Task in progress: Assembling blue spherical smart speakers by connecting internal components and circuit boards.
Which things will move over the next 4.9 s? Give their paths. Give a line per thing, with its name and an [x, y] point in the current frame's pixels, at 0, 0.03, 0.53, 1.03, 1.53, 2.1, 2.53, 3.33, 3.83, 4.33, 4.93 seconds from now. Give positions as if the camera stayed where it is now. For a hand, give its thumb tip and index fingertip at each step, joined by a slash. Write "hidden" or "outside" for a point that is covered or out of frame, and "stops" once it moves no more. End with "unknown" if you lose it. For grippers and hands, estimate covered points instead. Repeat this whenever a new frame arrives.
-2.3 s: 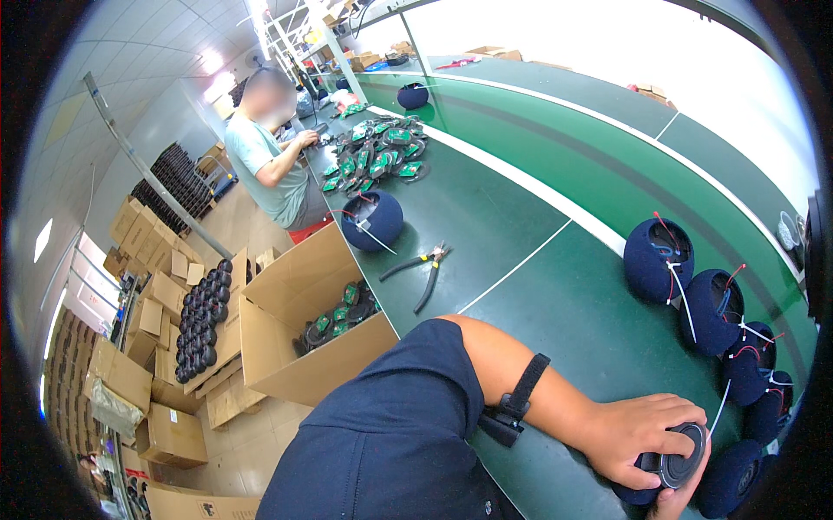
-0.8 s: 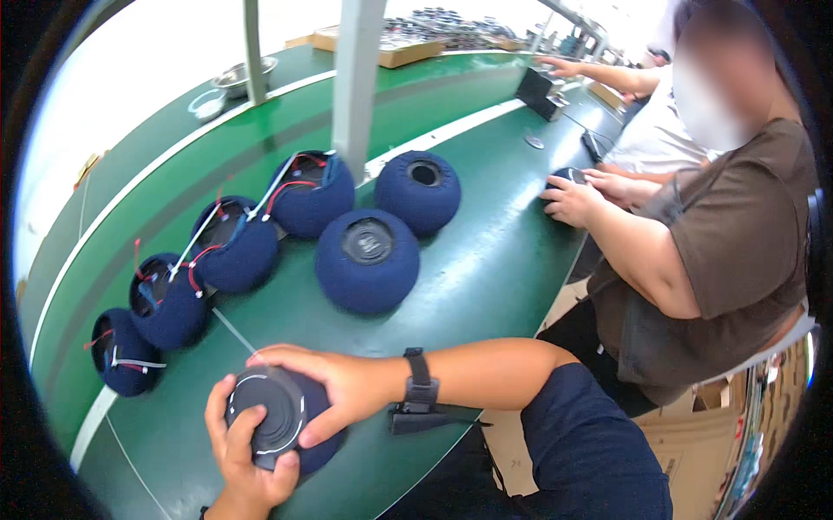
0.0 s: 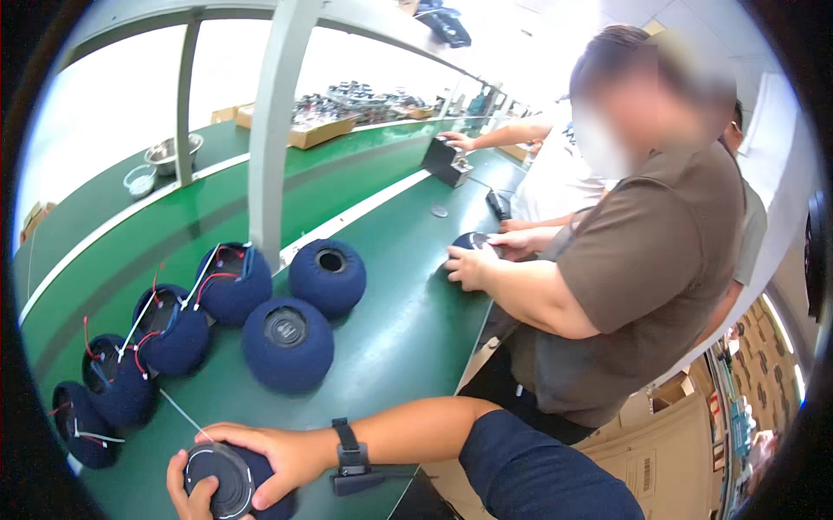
left hand: [251, 517]/[209, 476] [250, 518]/[208, 478] [244, 517]/[203, 473] outside/[194, 479] outside/[203, 483] [272, 518]/[215, 475] [266, 519]/[217, 477] outside/[199, 487] outside/[201, 477] stops
right hand: [266, 508]/[201, 433] [264, 506]/[200, 434] [261, 500]/[198, 434] [268, 508]/[199, 439] [273, 514]/[203, 443] [290, 500]/[211, 433] [281, 504]/[211, 439] [272, 512]/[200, 447] [270, 508]/[199, 445] [268, 506]/[199, 444] unknown

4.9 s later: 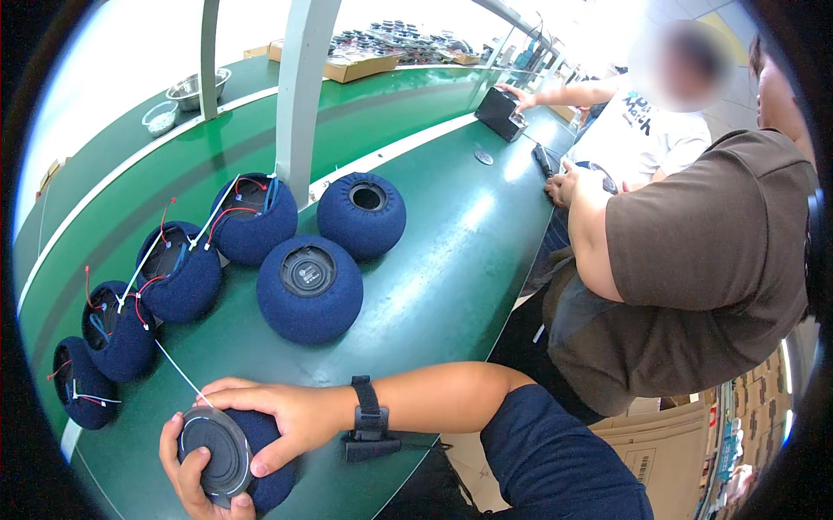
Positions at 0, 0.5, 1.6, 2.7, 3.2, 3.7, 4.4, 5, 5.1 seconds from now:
blue spherical speaker with black cap: [238, 459] [237, 456] [237, 456] [236, 456] [237, 457] [246, 450] [245, 415] [239, 412] [240, 405]
left hand: [246, 496]/[200, 444] [247, 497]/[201, 445] [246, 496]/[202, 444] [243, 497]/[198, 445] [244, 496]/[198, 443] [265, 489]/[223, 440] [264, 437]/[222, 404] [260, 426]/[215, 395] [260, 429]/[215, 398]

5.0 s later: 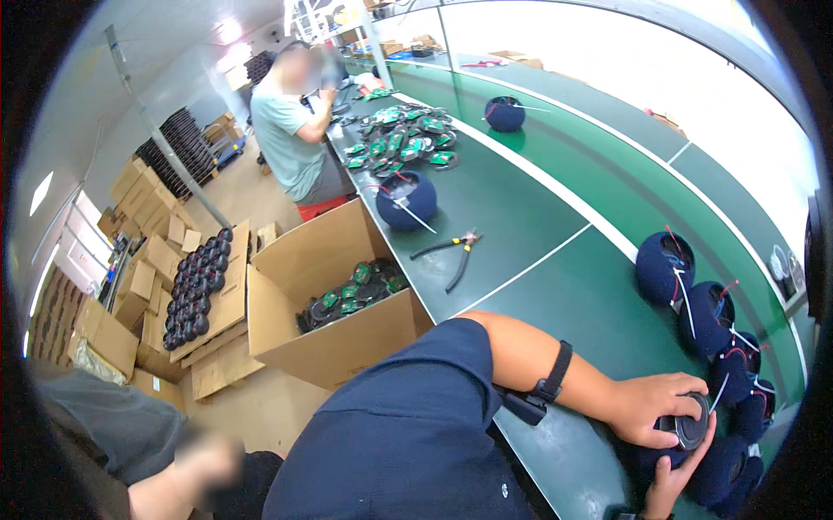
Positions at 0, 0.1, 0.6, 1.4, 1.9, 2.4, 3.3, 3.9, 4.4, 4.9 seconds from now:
blue spherical speaker with black cap: [670, 430] [672, 430] [671, 431] [665, 426] [655, 417] [657, 410] [654, 481] outside outside outside
open blue speaker shell with wires: [665, 269] [665, 269] [665, 269] [665, 269] [665, 269] [665, 269] [665, 269] [665, 269] [668, 270] [648, 329]
left hand: [660, 446]/[690, 416] [659, 446]/[689, 416] [660, 449]/[691, 418] [644, 447]/[686, 412] [641, 439]/[683, 405] [654, 440]/[689, 356] [649, 447]/[688, 417] [686, 355]/[695, 331] [658, 302]/[665, 268] [632, 364]/[649, 329]
right hand: [668, 457]/[713, 412] [681, 449]/[711, 410] [679, 450]/[708, 422] [651, 453]/[704, 422] [646, 446]/[701, 412] [659, 431]/[712, 407] [627, 501]/[704, 476] unknown

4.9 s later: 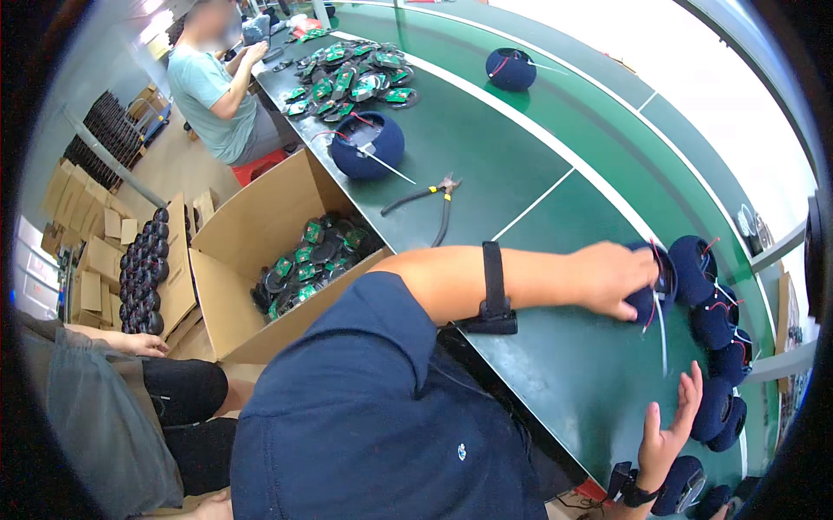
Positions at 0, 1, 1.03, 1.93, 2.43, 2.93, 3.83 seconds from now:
open blue speaker shell with wires: [643, 282] [637, 309] [637, 310] [656, 334] [650, 342] stops
black round cap with green circuit board: hidden [393, 97] [393, 97] [450, 84] [655, 238] [686, 270] [677, 314]
left hand: [628, 316]/[645, 283] [431, 103]/[398, 89] [425, 103]/[392, 90] [474, 93]/[442, 80] [646, 215]/[657, 229] [684, 245]/[691, 262] [689, 296]/[683, 285]
right hand: [655, 408]/[686, 375] [627, 357]/[658, 325] [624, 358]/[654, 329] [632, 364]/[663, 351] [624, 369]/[661, 353] [697, 341]/[701, 324] [702, 333]/[702, 307]

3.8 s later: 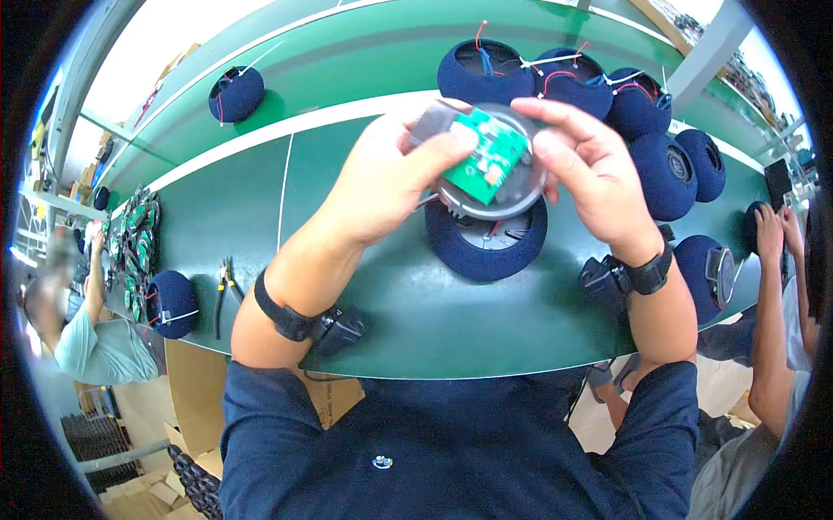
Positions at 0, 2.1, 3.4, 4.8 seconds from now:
black round cap with green circuit board: [484, 159] [414, 134] [435, 141] [430, 157]
left hand: [469, 132]/[467, 117] [407, 128]/[397, 108] [415, 138]/[402, 105] [418, 154]/[393, 111]
right hand: [540, 145]/[517, 113] [501, 169]/[506, 160] [529, 127]/[528, 109] [484, 198]/[481, 184]

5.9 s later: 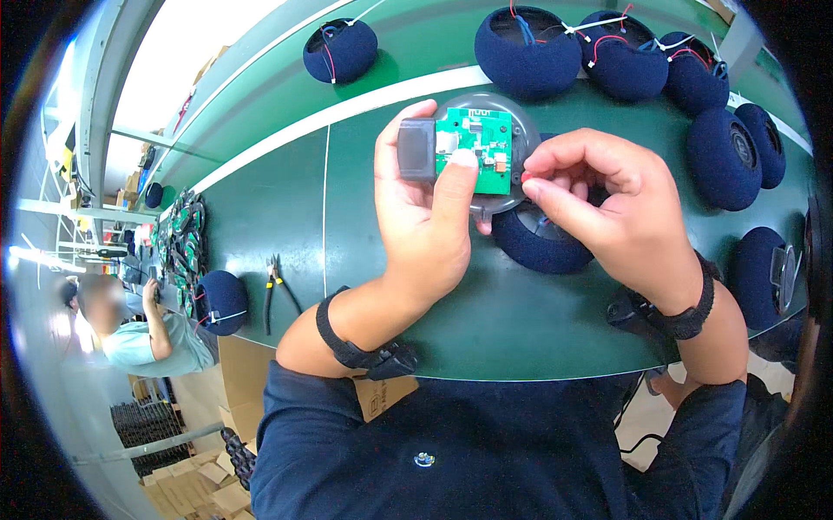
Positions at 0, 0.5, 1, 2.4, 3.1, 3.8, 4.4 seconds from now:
black round cap with green circuit board: [474, 152] [479, 159] [482, 154] [489, 154] [492, 153] [527, 151] [523, 157]
open blue speaker shell with wires: [340, 52] [340, 52] [340, 52] [340, 52] [340, 52] [340, 52] [416, 20]
left hand: [462, 150]/[426, 103] [485, 172]/[434, 109] [492, 168]/[438, 101] [497, 162]/[455, 96] [499, 160]/[468, 95] [388, 40]/[453, 45] [421, 49]/[401, 19]
right hand: [539, 194]/[535, 183] [532, 195]/[529, 179] [536, 193]/[534, 179] [535, 190]/[537, 178] [542, 188]/[546, 174] [523, 199]/[543, 87] [513, 211]/[529, 94]

